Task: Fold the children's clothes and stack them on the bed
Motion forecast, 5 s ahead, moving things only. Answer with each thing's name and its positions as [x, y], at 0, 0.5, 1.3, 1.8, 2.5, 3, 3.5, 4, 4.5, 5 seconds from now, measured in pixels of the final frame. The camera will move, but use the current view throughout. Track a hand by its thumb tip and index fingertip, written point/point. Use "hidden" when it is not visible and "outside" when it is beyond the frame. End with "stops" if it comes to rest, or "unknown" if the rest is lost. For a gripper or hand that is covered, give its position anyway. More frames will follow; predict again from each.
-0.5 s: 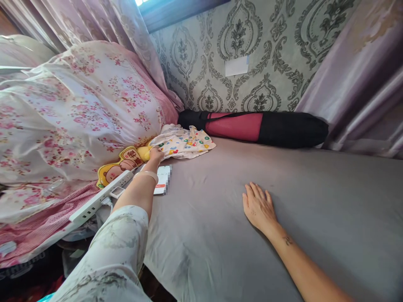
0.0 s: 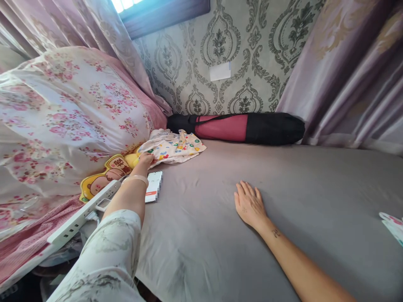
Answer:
white children's shirt with colorful letters: [174, 148] [177, 148] [202, 138] [234, 150] [272, 162] [263, 168] [276, 195] [277, 195] [277, 191] [278, 189]
left hand: [157, 156]/[157, 154] [157, 151]/[155, 151] [197, 119]/[197, 116] [239, 119]/[237, 121] [283, 142]/[289, 134] [249, 139]/[242, 142] [246, 160]/[232, 167] [252, 162]/[248, 174] [250, 162]/[251, 176] [257, 179]/[254, 171]
right hand: [238, 194]/[237, 185] [237, 194]/[237, 185] [237, 194]/[236, 185] [249, 185]/[242, 181] [270, 171]/[291, 163] [284, 170]/[289, 160] [300, 191]/[286, 187] [297, 190]/[289, 186] [303, 180]/[299, 183] [302, 180]/[300, 182]

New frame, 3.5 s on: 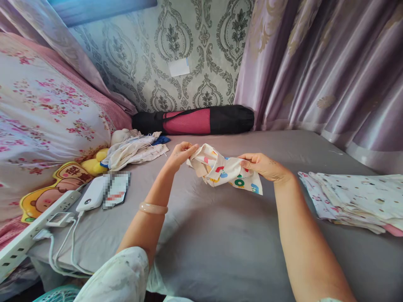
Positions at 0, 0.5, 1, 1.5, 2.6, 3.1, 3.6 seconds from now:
white children's shirt with colorful letters: [222, 169] [226, 171] [226, 167] [229, 167] [222, 158] [222, 161] [225, 168]
left hand: [200, 146]/[191, 154] [206, 148]/[207, 159] [203, 147]/[208, 160] [211, 161]/[211, 155] [197, 144]/[194, 144] [199, 146]/[197, 146] [203, 151]/[199, 153]
right hand: [239, 164]/[233, 163] [241, 164]/[238, 163] [244, 155]/[244, 159] [246, 157]/[247, 159] [241, 149]/[244, 150] [244, 149]/[240, 147] [242, 150]/[240, 156]

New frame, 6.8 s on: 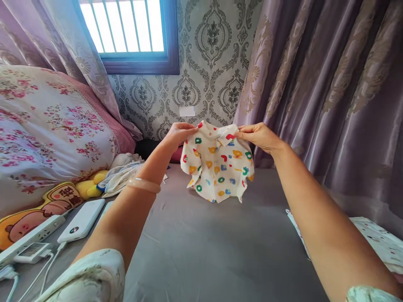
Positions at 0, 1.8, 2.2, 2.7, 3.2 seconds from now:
white children's shirt with colorful letters: [217, 164] [209, 214] [212, 242] [211, 238] [211, 225]

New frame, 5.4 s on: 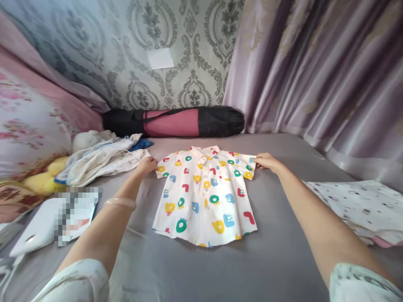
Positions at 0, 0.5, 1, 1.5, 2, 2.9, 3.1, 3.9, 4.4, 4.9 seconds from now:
left hand: [157, 162]/[157, 164] [165, 157]/[162, 161] unknown
right hand: [250, 160]/[253, 162] [247, 156]/[247, 160] [248, 156]/[246, 158] [248, 157]/[246, 158] [248, 155]/[248, 158] [253, 162]/[254, 161] [246, 159]/[247, 156] [226, 158]/[225, 153] [204, 155]/[203, 157] [202, 153]/[201, 153]

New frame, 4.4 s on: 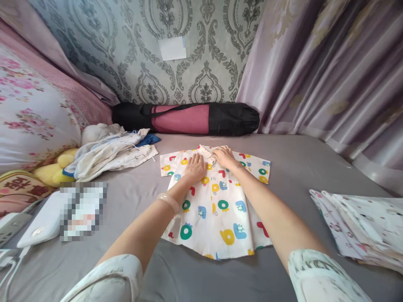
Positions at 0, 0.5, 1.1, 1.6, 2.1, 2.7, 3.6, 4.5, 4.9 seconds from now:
white children's shirt with colorful letters: [213, 197] [213, 197] [213, 197] [213, 197] [213, 197] [213, 197] [213, 197] [213, 197] [211, 206]
left hand: [206, 163]/[202, 156] [208, 163]/[202, 155] [214, 167]/[205, 155] [213, 165]/[200, 155] [213, 166]/[199, 155] [213, 168]/[199, 154] [213, 165]/[200, 156] [165, 198]/[162, 203] [174, 220]/[158, 227]
right hand: [214, 155]/[212, 157] [211, 153]/[210, 152] [217, 155]/[222, 149] [212, 152]/[214, 147] [204, 147]/[200, 146] [200, 153]/[200, 149] [224, 154]/[225, 149] [262, 197]/[265, 207] [260, 226]/[269, 243]

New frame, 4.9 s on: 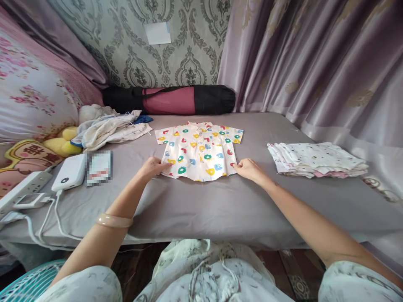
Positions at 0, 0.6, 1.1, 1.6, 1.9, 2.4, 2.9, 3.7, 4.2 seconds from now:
left hand: [173, 165]/[162, 170] [165, 169]/[158, 172] [168, 148]/[165, 146] [169, 148]/[171, 147] [176, 144]/[176, 142] [187, 144]/[185, 139] [190, 158]/[191, 148] [202, 182]/[200, 169] [194, 159]/[193, 160]
right hand: [233, 165]/[239, 174] [237, 167]/[247, 173] [232, 146]/[232, 148] [233, 148]/[230, 147] [222, 142]/[221, 140] [208, 142]/[209, 137] [205, 154]/[206, 146] [202, 180]/[198, 169] [213, 165]/[207, 163]

